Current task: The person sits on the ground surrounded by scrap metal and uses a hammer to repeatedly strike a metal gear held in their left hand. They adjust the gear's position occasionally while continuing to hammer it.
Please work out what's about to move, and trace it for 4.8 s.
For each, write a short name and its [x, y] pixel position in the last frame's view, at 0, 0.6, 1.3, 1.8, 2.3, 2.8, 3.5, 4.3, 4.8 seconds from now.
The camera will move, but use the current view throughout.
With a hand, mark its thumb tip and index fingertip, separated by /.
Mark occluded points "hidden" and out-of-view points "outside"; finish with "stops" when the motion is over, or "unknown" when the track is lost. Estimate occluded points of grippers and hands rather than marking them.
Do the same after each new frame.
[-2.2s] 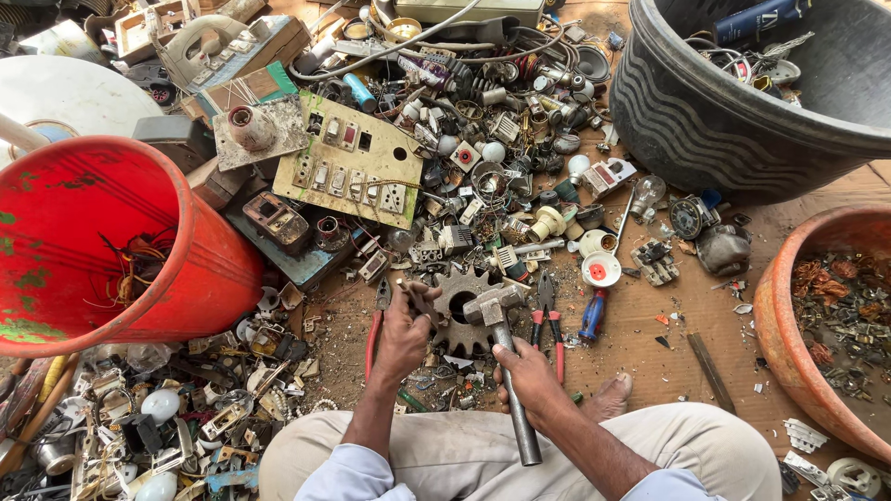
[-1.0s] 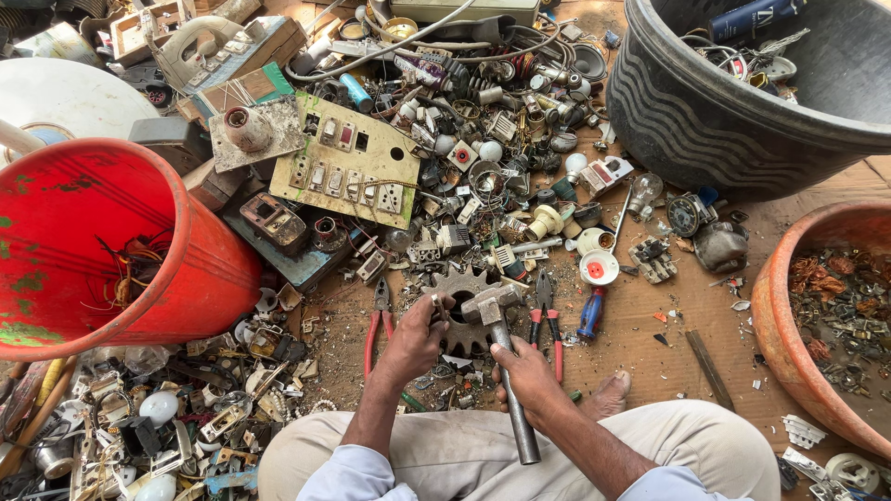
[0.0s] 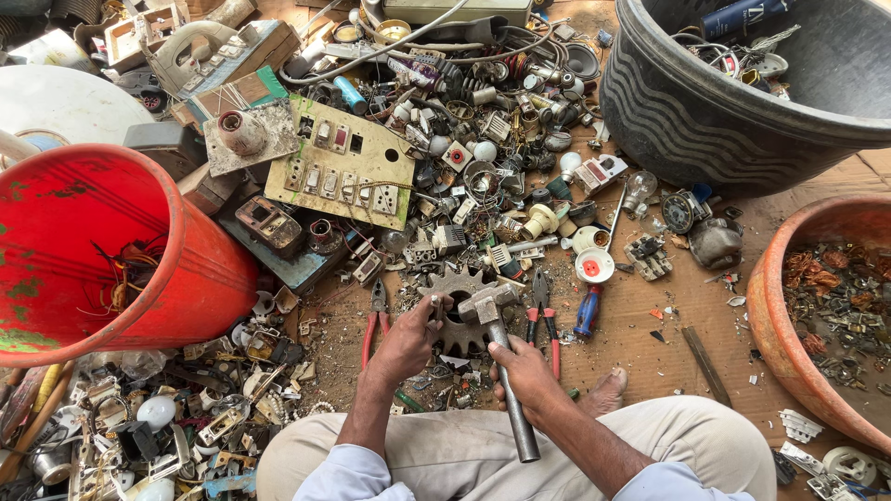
metal-handled hammer: [505, 355] [506, 356] [518, 338] [504, 324] [504, 328] [505, 329] [507, 330] [547, 339] [512, 325]
left hand: [441, 322]/[450, 303] [442, 322]/[449, 302] [426, 328]/[451, 297] [424, 331]/[452, 293] [424, 329]/[449, 301] [433, 321]/[443, 305] [427, 331]/[450, 300] [427, 333]/[453, 296] [436, 331]/[454, 302]
right hand: [492, 346]/[490, 346] [493, 346]/[489, 345] [503, 342]/[505, 332] [506, 357]/[513, 300] [508, 355]/[515, 300] [500, 347]/[509, 307] [502, 347]/[515, 311] [523, 360]/[530, 315] [510, 353]/[517, 299]

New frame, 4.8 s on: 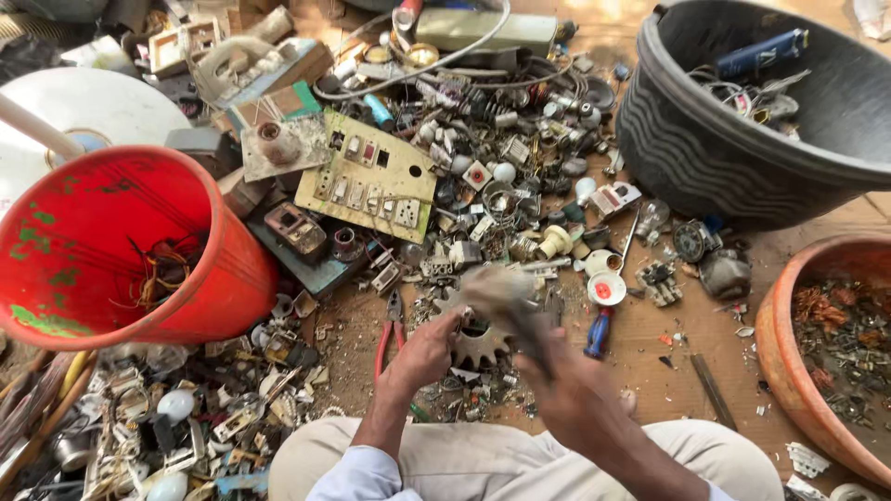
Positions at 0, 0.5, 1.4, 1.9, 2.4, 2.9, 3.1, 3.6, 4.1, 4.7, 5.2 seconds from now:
metal-handled hammer: [526, 331] [551, 344] [530, 398] [522, 402] [518, 402] [518, 399] [518, 398] [524, 393] [518, 327] [521, 326] [534, 317]
flat rusty metal blade: hidden hidden [439, 309] [423, 323] [439, 318] [440, 316] [449, 316] [462, 316] hidden hidden hidden
left hand: [447, 337]/[466, 309] [452, 328]/[457, 305] [446, 325]/[447, 300] [430, 335]/[430, 310] [443, 331]/[449, 311] [446, 331]/[449, 309] [447, 335]/[455, 306] [444, 335]/[463, 304] stops
right hand: [524, 359]/[532, 307] [537, 358]/[532, 348] [522, 390]/[517, 388] [513, 392]/[514, 397] [507, 391]/[508, 398] [508, 390]/[508, 397] [507, 391]/[506, 395] [512, 391]/[511, 384] [517, 351]/[525, 305] [522, 357]/[527, 308] [533, 351]/[543, 296]

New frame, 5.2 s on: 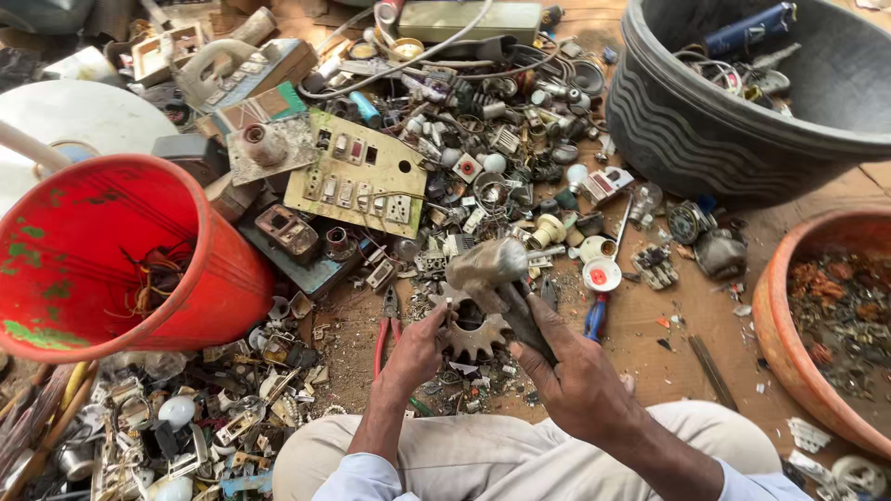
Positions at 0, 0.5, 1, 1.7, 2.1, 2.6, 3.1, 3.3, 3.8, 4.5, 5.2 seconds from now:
metal-handled hammer: [521, 317] [541, 405] [521, 427] [510, 406] [499, 362] [483, 364] [484, 352] [481, 359] [486, 362] [494, 380] [496, 372]
flat rusty metal blade: hidden [448, 313] [446, 322] [428, 326] [426, 330] [422, 329] [420, 326] [417, 326] [419, 330] [445, 318] [450, 309]
left hand: [436, 336]/[451, 302] [455, 324]/[457, 300] [452, 337]/[444, 319] [447, 332]/[441, 337] [444, 333]/[441, 341] [439, 329]/[439, 335] [438, 330]/[438, 338] [434, 326]/[436, 335] [436, 330]/[437, 335] [464, 349]/[463, 331] [456, 330]/[456, 322]
right hand: [520, 351]/[530, 296] [534, 405]/[537, 403] [514, 429]/[523, 426] [496, 398]/[503, 408] [488, 362]/[487, 368] [468, 363]/[477, 360] [471, 349]/[482, 345] [472, 362]/[481, 339] [471, 359]/[485, 336] [484, 359]/[499, 341] [601, 326]/[595, 317]

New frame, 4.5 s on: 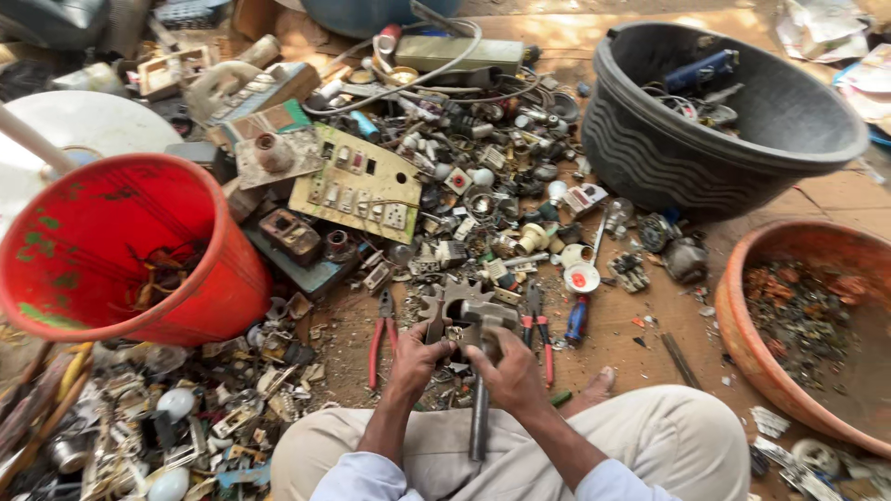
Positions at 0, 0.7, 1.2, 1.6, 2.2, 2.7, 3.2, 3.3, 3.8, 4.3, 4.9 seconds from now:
flat rusty metal blade: [434, 317] [440, 311] [249, 358] [474, 368] [520, 358] [558, 350] stops
small cylindrical copper coil part: hidden hidden hidden hidden hidden hidden [499, 230] [506, 222] [482, 274] [493, 295] [559, 293]
left hand: [453, 345]/[452, 328] [445, 329]/[445, 322] [282, 332]/[272, 343] [477, 374]/[480, 371] [406, 321]/[398, 313] [412, 319]/[403, 310] [412, 322]/[404, 315] [412, 323]/[404, 318] [434, 321]/[432, 314] [467, 331]/[475, 334] [497, 255]/[488, 229]
right hand: [472, 351]/[486, 335] [581, 320]/[575, 312] [515, 324]/[514, 316] [491, 349]/[489, 351] [562, 322]/[562, 322] [503, 273]/[512, 266] [495, 228]/[493, 231] [510, 217]/[503, 221] [494, 268]/[490, 268] [506, 288]/[494, 290] [561, 301]/[562, 289]

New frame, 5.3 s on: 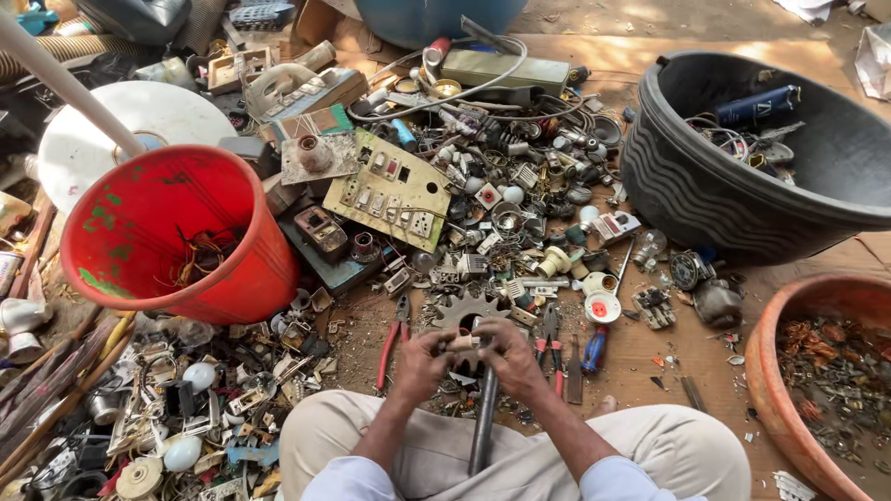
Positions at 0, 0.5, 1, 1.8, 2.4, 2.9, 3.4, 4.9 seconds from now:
metal-handled hammer: [489, 390] [489, 384] [482, 342] [477, 336] [484, 339] [504, 372] [501, 377] [509, 379]
small cylindrical copper coil part: [464, 342] [446, 327] stops
left hand: [452, 354]/[452, 335] [442, 342]/[431, 318] [442, 342]/[438, 339] [441, 340]/[440, 345] [442, 342]/[437, 340] [441, 325]/[438, 324] [438, 320]/[444, 316] [440, 332]/[437, 321]
right hand: [479, 350]/[476, 330] [488, 364]/[509, 362] [477, 354]/[490, 330] [475, 346]/[484, 314] [477, 349]/[492, 319] [493, 362]/[495, 363] [487, 375]/[510, 371] [503, 334]/[505, 316]

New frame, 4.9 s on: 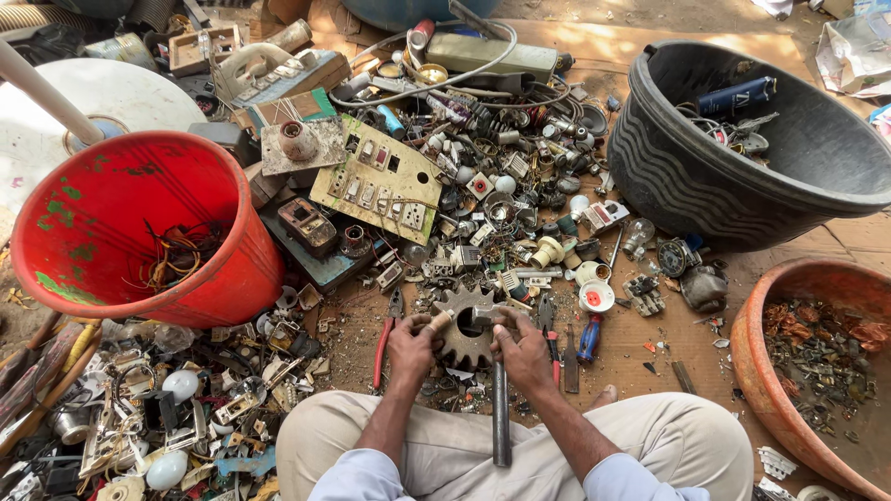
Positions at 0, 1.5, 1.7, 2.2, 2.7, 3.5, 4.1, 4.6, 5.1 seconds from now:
flat rusty metal blade: [571, 363] [574, 339] [576, 341] [566, 319] [474, 351] [447, 298] [470, 320] [452, 295] [452, 295]
left hand: [432, 328]/[427, 316] [421, 316]/[410, 311] [419, 315]/[412, 312] [430, 319]/[430, 310] [465, 355]/[465, 355] [443, 303]/[429, 275] [466, 334]/[465, 312] [450, 311]/[455, 293] [455, 312]/[459, 294]
right hand: [498, 328]/[499, 309] [570, 353]/[583, 339] [573, 348]/[581, 349] [552, 325]/[555, 328] [476, 371]/[474, 365] [490, 346]/[487, 341] [479, 347]/[472, 331] [496, 334]/[497, 318] [498, 334]/[498, 320]

